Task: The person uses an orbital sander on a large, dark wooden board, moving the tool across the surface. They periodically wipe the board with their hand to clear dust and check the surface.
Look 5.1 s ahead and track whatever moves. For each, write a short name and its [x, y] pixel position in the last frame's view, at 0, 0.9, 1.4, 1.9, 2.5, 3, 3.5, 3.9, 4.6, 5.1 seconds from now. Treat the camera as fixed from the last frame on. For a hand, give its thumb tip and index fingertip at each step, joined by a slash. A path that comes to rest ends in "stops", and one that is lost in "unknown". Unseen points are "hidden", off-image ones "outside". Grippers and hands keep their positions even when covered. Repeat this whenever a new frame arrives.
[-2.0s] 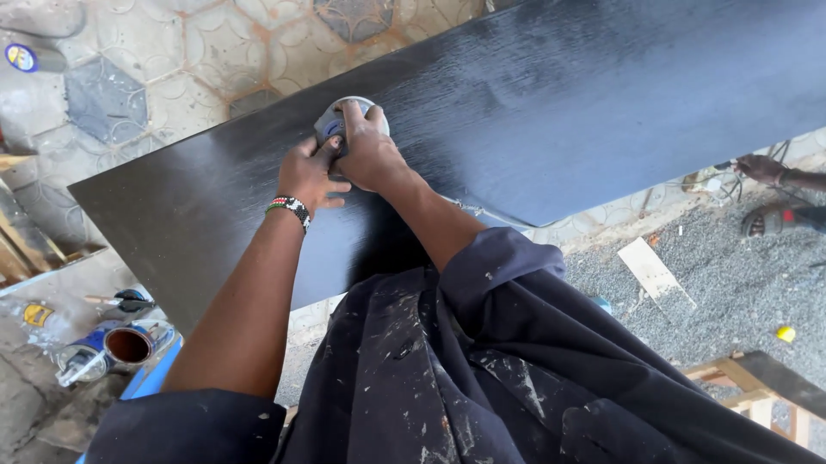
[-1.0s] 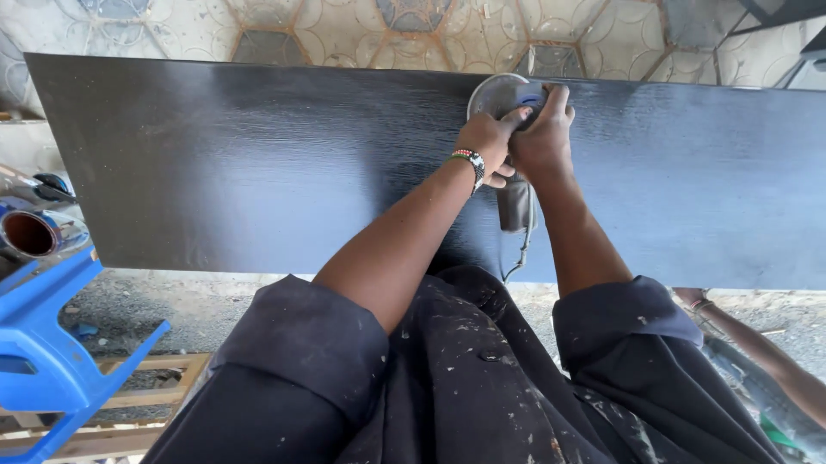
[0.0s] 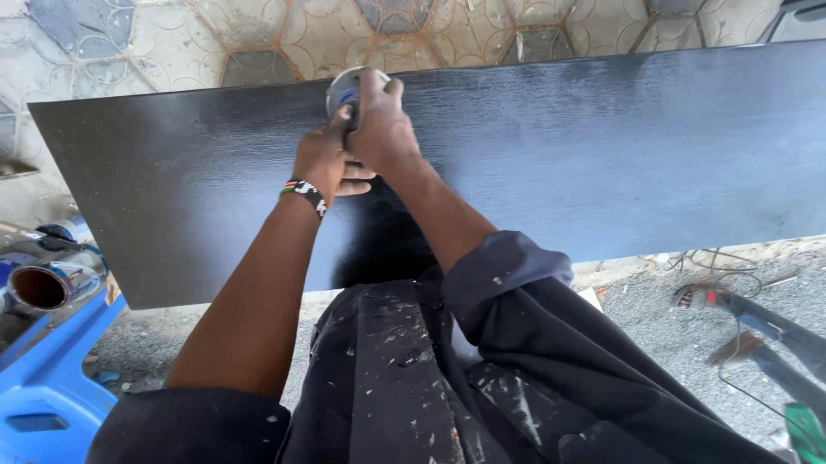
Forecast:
grey and blue orbital sander: [354, 103] [571, 72] [689, 83] [603, 78] [397, 96] [339, 120] [482, 92] [650, 65] [611, 111] [463, 160]
left hand: [350, 107]/[363, 133] [588, 65]/[564, 108] [744, 67]/[686, 111] [636, 62]/[604, 106] [397, 94]/[395, 112] [342, 124]/[334, 130] [499, 90]/[463, 100] [674, 63]/[622, 70] [625, 123]/[594, 130] [470, 174]/[440, 170]
right hand: [352, 124]/[361, 84] [566, 78]/[588, 53] [691, 83]/[725, 64] [614, 75]/[635, 55] [399, 101]/[416, 59] [333, 154]/[344, 99] [456, 120]/[480, 74] [639, 84]/[672, 49] [599, 135]/[636, 95] [451, 190]/[472, 146]

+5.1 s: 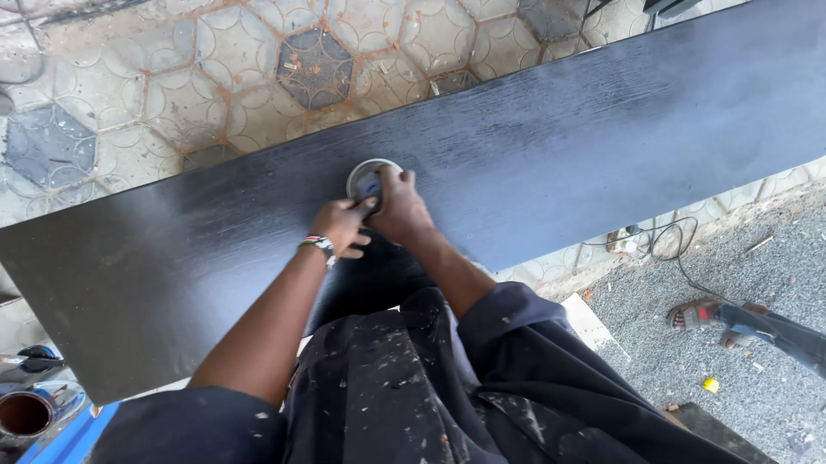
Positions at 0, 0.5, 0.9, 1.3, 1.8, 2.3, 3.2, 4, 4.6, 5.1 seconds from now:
grey and blue orbital sander: [374, 189] [376, 210] [469, 161] [503, 159] [518, 164] [526, 161] [538, 166] [561, 160] [481, 183] [452, 182]
left hand: [378, 199]/[360, 203] [374, 219]/[355, 223] [477, 167]/[457, 170] [510, 166]/[487, 171] [466, 218]/[455, 219] [431, 250]/[430, 246] [434, 242]/[435, 237] [436, 248]/[436, 244] [450, 219]/[430, 208] [480, 209]/[452, 194]
right hand: [369, 218]/[379, 176] [372, 229]/[376, 199] [466, 181]/[482, 146] [496, 180]/[516, 144] [507, 182]/[532, 144] [515, 177]/[542, 136] [524, 175]/[560, 141] [553, 163]/[590, 135] [472, 205]/[491, 164] [442, 200]/[443, 170]

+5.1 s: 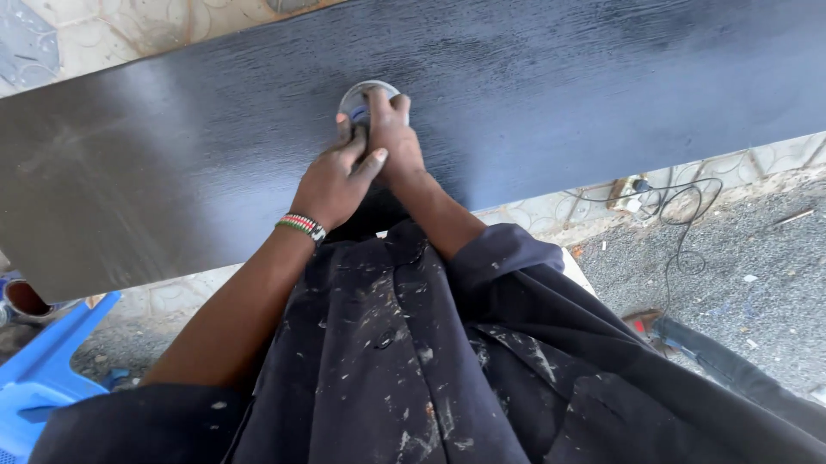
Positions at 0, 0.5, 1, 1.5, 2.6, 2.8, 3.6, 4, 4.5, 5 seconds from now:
grey and blue orbital sander: [368, 115] [482, 88] [460, 94] [390, 142] [470, 96] [466, 96] [451, 107] [387, 140] [480, 112] [446, 129]
left hand: [384, 151]/[368, 130] [462, 158]/[445, 117] [370, 169]/[366, 158] [379, 156]/[370, 133] [377, 174]/[376, 157] [377, 169]/[375, 152] [385, 166]/[381, 149] [381, 152]/[369, 130] [412, 154]/[403, 133] [339, 177]/[340, 158]
right hand: [362, 136]/[367, 99] [460, 99]/[507, 60] [438, 109]/[482, 65] [378, 167]/[391, 136] [458, 107]/[504, 74] [450, 108]/[494, 72] [431, 124]/[474, 92] [383, 157]/[394, 130] [463, 124]/[512, 92] [434, 142]/[476, 110]

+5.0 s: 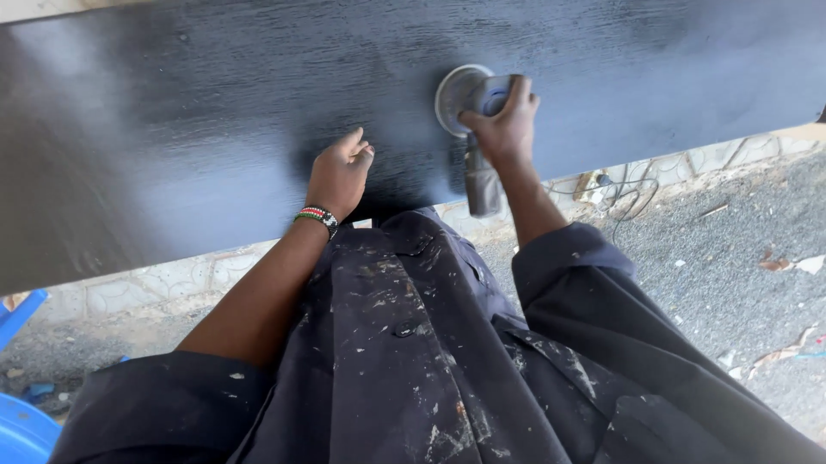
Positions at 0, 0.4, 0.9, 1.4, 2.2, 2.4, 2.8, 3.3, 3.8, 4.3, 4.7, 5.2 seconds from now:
grey and blue orbital sander: [476, 104] [354, 139] [417, 124] [567, 112] [480, 117] [544, 115] [584, 119] [463, 148] [601, 113] [493, 134] [366, 176] [332, 208]
left hand: [368, 148]/[361, 130] [354, 172]/[359, 147] [441, 173]/[428, 145] [474, 178]/[461, 141] [502, 173]/[492, 135] [498, 169]/[484, 132] [466, 154]/[451, 125] [472, 162]/[451, 134] [474, 172]/[460, 143] [398, 170]/[386, 144] [318, 234]/[319, 202] [325, 263]/[322, 223]
right hand: [464, 116]/[506, 87] [352, 161]/[366, 126] [416, 149]/[427, 117] [557, 114]/[598, 98] [476, 139]/[498, 106] [527, 129]/[570, 104] [565, 123]/[615, 101] [448, 179]/[466, 137] [590, 122]/[635, 91] [481, 159]/[514, 113] [358, 210]/[378, 161] [326, 234]/[337, 193]

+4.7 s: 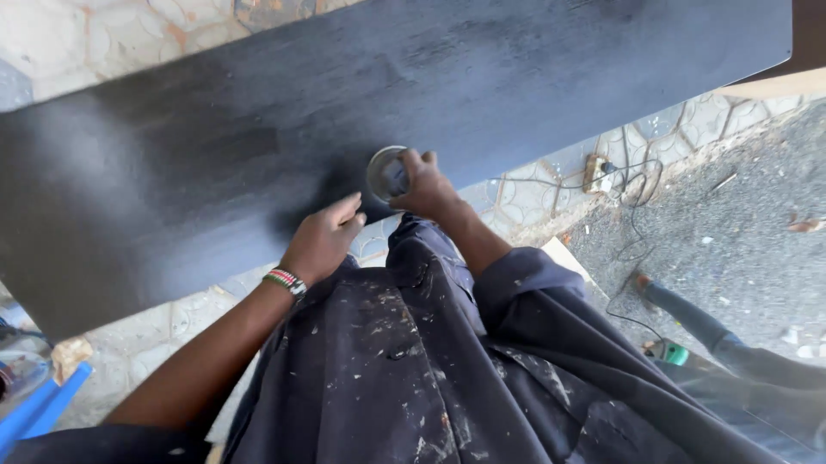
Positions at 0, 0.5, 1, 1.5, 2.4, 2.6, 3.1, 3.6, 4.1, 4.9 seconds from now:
grey and blue orbital sander: [394, 177] [368, 207] [505, 154] [524, 150] [513, 145] [561, 136] [480, 157] [404, 186] [556, 135] [328, 234]
left hand: [363, 218]/[359, 196] [372, 247]/[362, 217] [430, 231]/[417, 207] [432, 236]/[416, 213] [442, 222]/[420, 199] [439, 221]/[416, 199] [421, 227]/[403, 206] [415, 238]/[394, 211] [429, 231]/[412, 208] [325, 258]/[319, 249]
right hand: [390, 209]/[402, 161] [366, 232]/[371, 193] [495, 165]/[524, 134] [520, 169]/[539, 129] [505, 159]/[537, 125] [552, 140]/[587, 111] [477, 176]/[493, 138] [398, 213]/[407, 174] [548, 143]/[584, 114] [332, 264]/[325, 231]

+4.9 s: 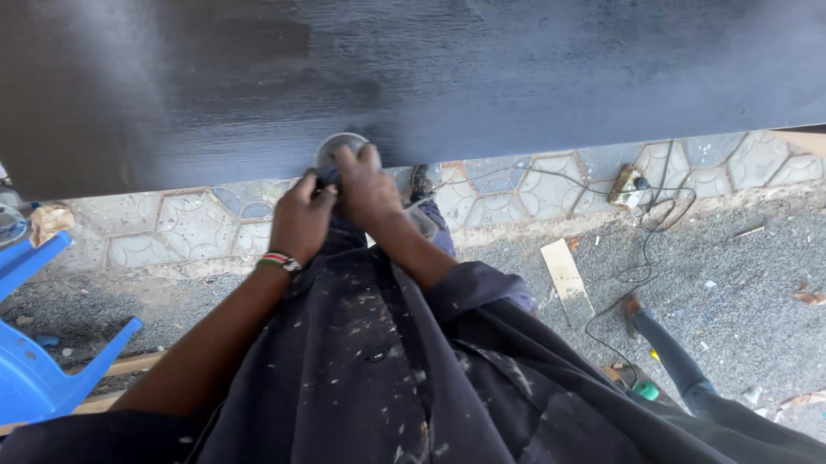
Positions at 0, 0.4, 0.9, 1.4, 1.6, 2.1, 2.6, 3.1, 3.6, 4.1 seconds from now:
grey and blue orbital sander: [341, 162] [337, 156] [426, 161] [406, 128] [384, 128] [470, 126] [549, 109] [438, 142] [412, 148] [576, 145]
left hand: [332, 187]/[327, 176] [334, 181]/[325, 180] [432, 177]/[414, 196] [411, 145]/[395, 161] [383, 147]/[371, 148] [467, 141]/[458, 148] [547, 123]/[532, 125] [440, 160]/[428, 176] [408, 165]/[405, 171] [432, 175]/[427, 173]
right hand: [337, 197]/[338, 159] [335, 186]/[340, 155] [431, 183]/[445, 154] [406, 152]/[422, 118] [378, 155]/[393, 115] [451, 144]/[483, 123] [537, 124]/[569, 101] [433, 165]/[437, 130] [413, 170]/[418, 134] [575, 145]/[608, 134]

